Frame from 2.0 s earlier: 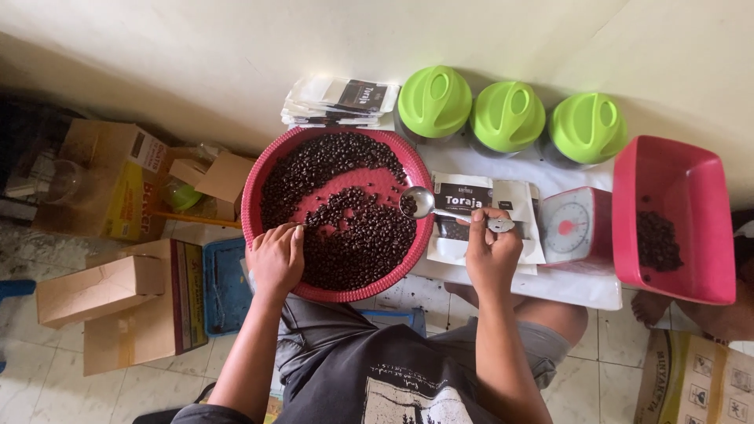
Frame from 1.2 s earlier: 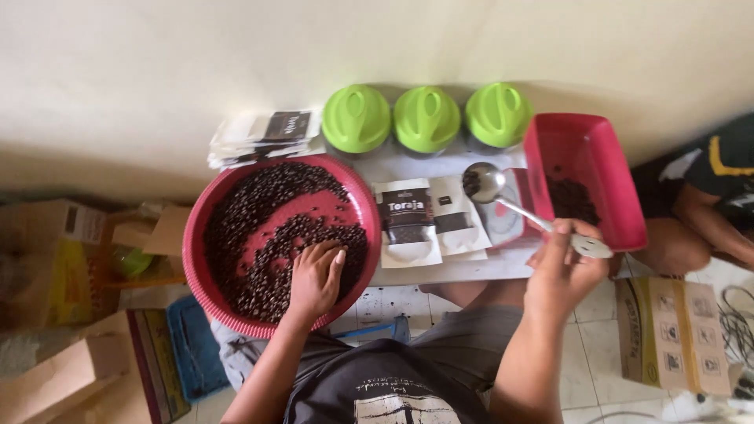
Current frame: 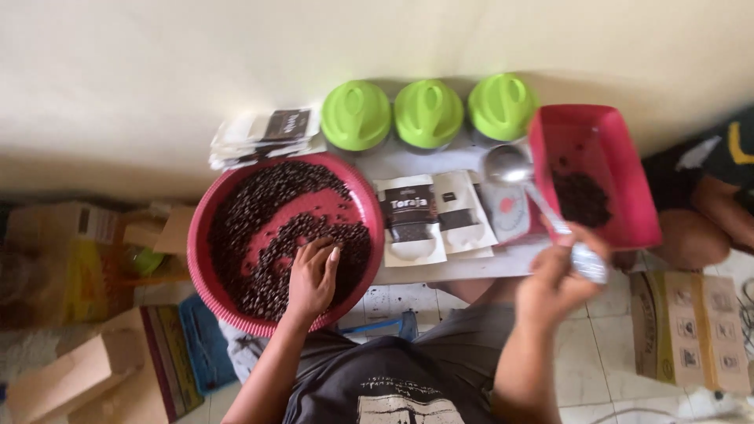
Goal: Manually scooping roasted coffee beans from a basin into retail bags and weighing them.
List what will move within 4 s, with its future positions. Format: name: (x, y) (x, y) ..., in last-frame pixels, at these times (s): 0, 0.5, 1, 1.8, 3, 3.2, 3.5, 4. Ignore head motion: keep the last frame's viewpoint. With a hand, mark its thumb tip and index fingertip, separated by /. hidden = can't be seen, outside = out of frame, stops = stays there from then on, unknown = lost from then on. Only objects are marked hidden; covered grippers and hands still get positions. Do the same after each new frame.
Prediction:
metal spoon: (540, 200) (371, 210) (334, 249) (361, 229) (373, 232) stops
left hand: (336, 250)/(343, 245) (260, 257)/(263, 247) (283, 253)/(298, 233) (254, 257)/(278, 233) (262, 257)/(291, 237) (265, 258)/(293, 237) (268, 258)/(298, 238) (270, 258)/(299, 240)
right hand: (572, 235)/(569, 228) (392, 218)/(382, 213) (348, 246)/(344, 248) (378, 224)/(372, 227) (397, 220)/(393, 225) (400, 220)/(396, 225) stops

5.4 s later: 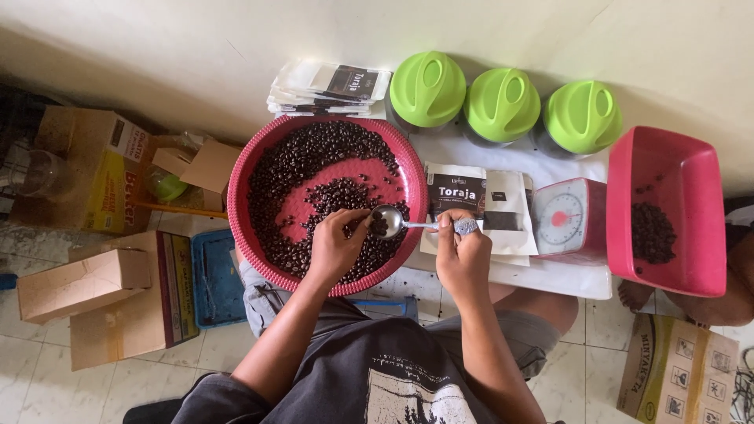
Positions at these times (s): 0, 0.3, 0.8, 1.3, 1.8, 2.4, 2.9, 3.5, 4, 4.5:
metal spoon: (418, 225) (422, 223) (436, 221) (437, 218) (438, 218) (441, 218) (451, 220) (460, 220) (513, 233) (695, 270)
left hand: (367, 221)/(367, 213) (361, 219)/(362, 211) (362, 219)/(365, 214) (360, 221)/(364, 217) (357, 222)/(362, 217) (360, 221)/(365, 217) (362, 223)/(367, 218) (364, 224)/(369, 221) (387, 214)/(392, 215) (426, 233)/(426, 228)
right hand: (449, 218)/(440, 222) (454, 217)/(446, 220) (468, 216)/(459, 221) (470, 216)/(463, 218) (472, 215)/(465, 218) (476, 216)/(467, 218) (486, 218)/(478, 218) (494, 219)/(486, 219) (555, 236)/(547, 235) outside

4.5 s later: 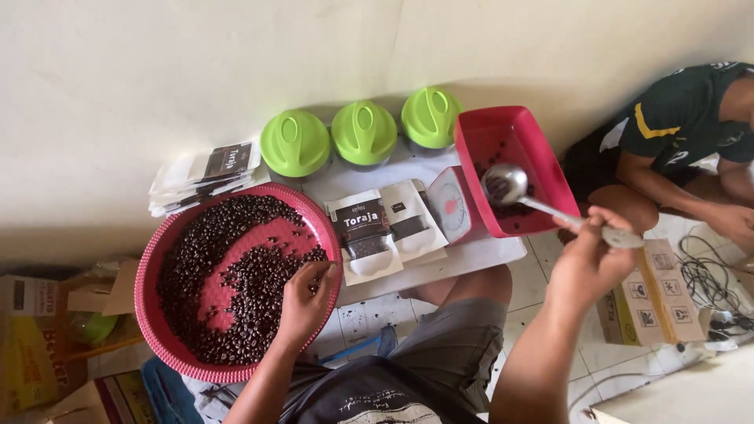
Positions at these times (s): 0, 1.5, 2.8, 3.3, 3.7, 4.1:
metal spoon: (547, 210) (320, 244) (302, 249) stops
left hand: (335, 269)/(338, 264) (215, 296)/(218, 290) (231, 315)/(213, 286) (228, 312)/(207, 281) (219, 309)/(202, 290) (216, 305)/(201, 290)
right hand: (593, 217)/(593, 212) (336, 241)/(330, 238) (272, 285)/(268, 281) (279, 275)/(276, 271) stops

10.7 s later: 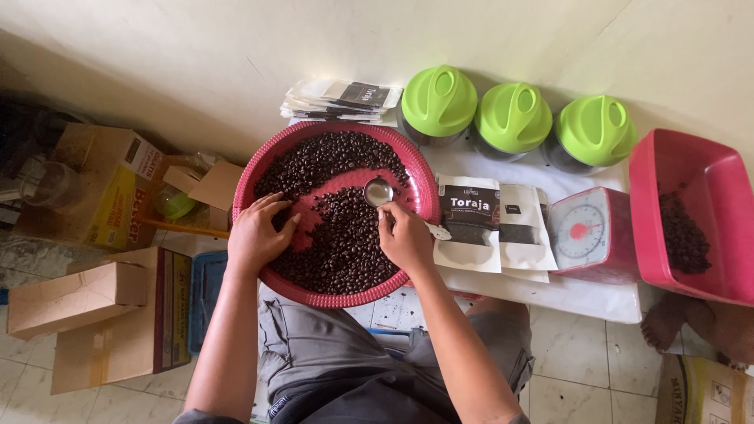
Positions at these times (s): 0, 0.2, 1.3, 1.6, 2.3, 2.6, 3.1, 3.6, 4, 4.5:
white and black Toraja coffee pouch: (350, 94) (350, 94) (350, 94) (350, 94) (344, 101) (346, 112) (361, 143) (375, 197) (457, 221) (437, 207)
left hand: (296, 221)/(290, 204) (295, 221)/(289, 204) (295, 224)/(288, 206) (295, 224)/(288, 206) (295, 225)/(288, 208) (296, 228)/(289, 210) (294, 230)/(290, 206) (342, 209)/(312, 167) (448, 284)/(439, 215) (355, 232)/(376, 216)
right hand: (381, 216)/(378, 212) (381, 217)/(377, 212) (357, 151)/(360, 134) (361, 147)/(365, 132) (378, 146)/(375, 122) (377, 145)/(368, 134) (412, 180)/(416, 173) (410, 211)/(410, 214) (468, 216)/(461, 215) (408, 234)/(404, 221)

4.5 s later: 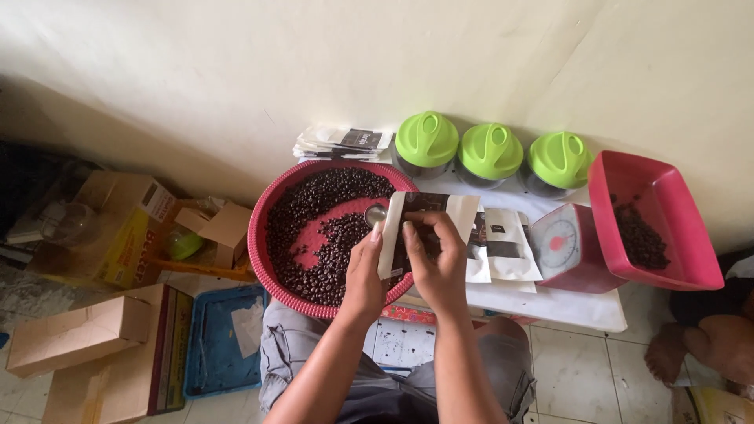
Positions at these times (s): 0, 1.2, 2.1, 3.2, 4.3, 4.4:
white and black Toraja coffee pouch: (429, 218) (407, 208) (410, 196) (381, 215) (399, 209) (397, 209)
left hand: (359, 241)/(377, 228) (407, 235)/(400, 210) (384, 240)/(391, 250) (394, 237)/(405, 245) (402, 236)/(404, 246) (403, 237)/(406, 248)
right hand: (405, 225)/(401, 218) (407, 230)/(399, 237) (399, 235)/(396, 227) (406, 232)/(401, 242) (416, 234)/(416, 243) (418, 232)/(418, 243)

